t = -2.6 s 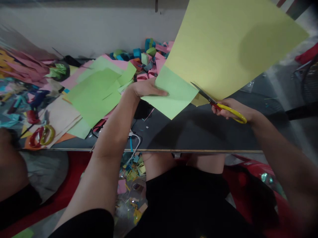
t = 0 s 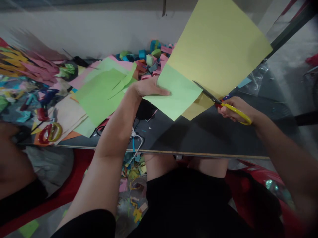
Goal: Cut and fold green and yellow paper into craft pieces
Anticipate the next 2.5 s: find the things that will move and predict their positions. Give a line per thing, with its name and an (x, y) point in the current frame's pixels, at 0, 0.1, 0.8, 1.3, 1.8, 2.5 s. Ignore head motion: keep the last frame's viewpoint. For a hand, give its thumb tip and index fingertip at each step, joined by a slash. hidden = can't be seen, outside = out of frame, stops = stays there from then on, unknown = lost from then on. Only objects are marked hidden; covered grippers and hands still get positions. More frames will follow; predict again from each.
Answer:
red and yellow handled scissors: (222, 104) (222, 105) (222, 106) (220, 107) (218, 109) (218, 113)
small light green paper rectangle: (174, 92) (174, 92) (174, 94) (174, 95) (172, 96) (166, 99)
large yellow paper sheet: (219, 50) (219, 50) (219, 50) (202, 56) (192, 58) (178, 68)
left hand: (169, 96)/(175, 84) (169, 95)/(175, 83) (170, 96)/(173, 86) (167, 96)/(172, 87) (168, 99)/(172, 92) (163, 101)/(164, 96)
right hand: (216, 109)/(226, 115) (214, 110)/(227, 116) (212, 112)/(228, 116) (213, 114)/(224, 116) (218, 112)/(217, 119) (222, 114)/(209, 124)

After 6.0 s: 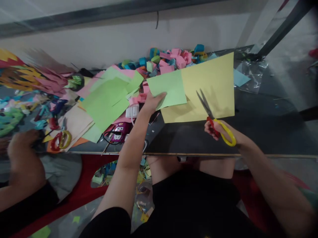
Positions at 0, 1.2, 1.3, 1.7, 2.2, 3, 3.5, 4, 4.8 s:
red and yellow handled scissors: (214, 121) (205, 110) (204, 109) (206, 112) (206, 116) (207, 113) stops
small light green paper rectangle: (167, 90) (171, 85) (172, 84) (176, 90) (181, 99) (181, 94) stops
large yellow paper sheet: (208, 89) (243, 71) (244, 71) (230, 78) (221, 91) (220, 85) (217, 79) (214, 79) (209, 82)
left hand: (167, 93)/(162, 84) (170, 89)/(166, 84) (170, 88)/(167, 82) (174, 94)/(173, 90) (180, 102)/(177, 99) (179, 97)/(176, 95) (181, 95)/(177, 93) stops

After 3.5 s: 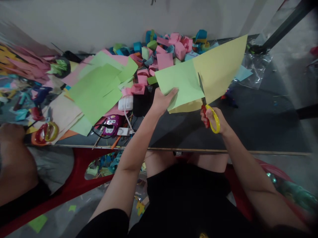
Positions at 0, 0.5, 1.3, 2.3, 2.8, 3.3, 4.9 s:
large yellow paper sheet: (219, 71) (216, 70) (210, 74) (211, 74) (214, 73) (223, 72) (219, 72)
right hand: (207, 110)/(205, 118) (205, 110)/(205, 118) (201, 108)/(205, 117) (194, 109)/(204, 117) (195, 107)/(203, 118) unknown

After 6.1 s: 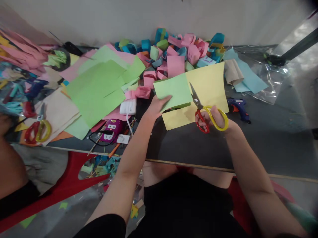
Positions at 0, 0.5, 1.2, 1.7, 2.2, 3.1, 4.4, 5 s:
small light green paper rectangle: (173, 92) (177, 92) (178, 92) (178, 92) (179, 93) (179, 93) (181, 96) (181, 96)
large yellow paper sheet: (208, 89) (212, 85) (211, 81) (210, 81) (210, 82) (210, 83) (210, 88) (213, 91)
left hand: (173, 95)/(169, 94) (176, 95)/(172, 93) (177, 95)/(174, 94) (178, 95)/(174, 95) (177, 96)/(176, 94) (178, 97)/(176, 95) (180, 99)/(177, 98) (180, 99)/(177, 97)
right hand: (213, 104)/(198, 122) (198, 107)/(195, 116) (198, 107)/(198, 117) (196, 107)/(202, 117) (196, 107)/(203, 118) (193, 108)/(203, 117) (196, 106)/(202, 118) (195, 107)/(199, 118)

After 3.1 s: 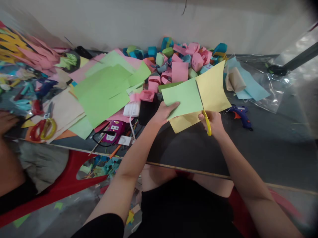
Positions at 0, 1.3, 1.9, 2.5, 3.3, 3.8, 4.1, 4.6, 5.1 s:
red and yellow handled scissors: (204, 112) (206, 113) (205, 112) (231, 119) (236, 128) (250, 131) (256, 137) (251, 133) (256, 146)
small light green paper rectangle: (182, 99) (184, 101) (184, 101) (190, 107) (194, 115) (153, 87) (156, 91) stops
large yellow paper sheet: (213, 91) (213, 95) (217, 98) stops
small yellow paper rectangle: hidden hidden hidden hidden (199, 131) (214, 114) (220, 116) (203, 108) (196, 120)
left hand: (181, 102)/(179, 100) (183, 104)/(180, 103) (182, 104)/(180, 102) (187, 109)/(184, 105) (184, 116)/(181, 115) (148, 88)/(145, 93) (163, 84)/(143, 69) (200, 115)/(194, 111) (194, 122)/(188, 116)
right hand: (195, 114)/(205, 122) (199, 112)/(203, 123) (197, 113)/(200, 123) (208, 120)/(210, 121) (217, 127)/(213, 125) (226, 126)/(226, 124) (231, 128)/(230, 126) (238, 129)/(234, 136) (253, 151)/(259, 145)

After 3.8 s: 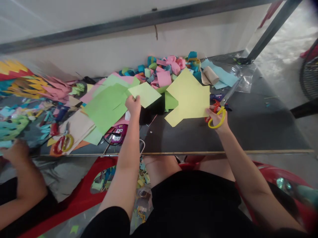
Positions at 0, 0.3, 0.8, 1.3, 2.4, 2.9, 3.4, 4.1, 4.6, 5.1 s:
red and yellow handled scissors: (221, 107) (226, 111) (220, 108) (238, 123) stops
large yellow paper sheet: (182, 90) (182, 90) (182, 90) (182, 90) (182, 90) (182, 90) (192, 105) (180, 130) stops
small yellow paper rectangle: (194, 102) (198, 102) (181, 98) (183, 111) (186, 106) (220, 88) (228, 85) (198, 105) (195, 119) (195, 118)
left hand: (141, 95)/(139, 99) (151, 89)/(134, 81) (180, 103)/(177, 103) (180, 112)/(176, 110) (176, 101)/(171, 111) (166, 101)/(168, 103) (179, 129)/(181, 118) (154, 118)/(158, 116) (101, 103)/(81, 95) (123, 104)/(117, 104)
right hand: (204, 109)/(206, 109) (207, 109)/(209, 109) (210, 107)/(213, 116) (238, 128)/(241, 122) (193, 107)/(199, 111) (223, 97)/(217, 104) (232, 96)/(227, 104) (203, 109)/(209, 116) (200, 122)/(210, 126) (202, 120)/(213, 127)

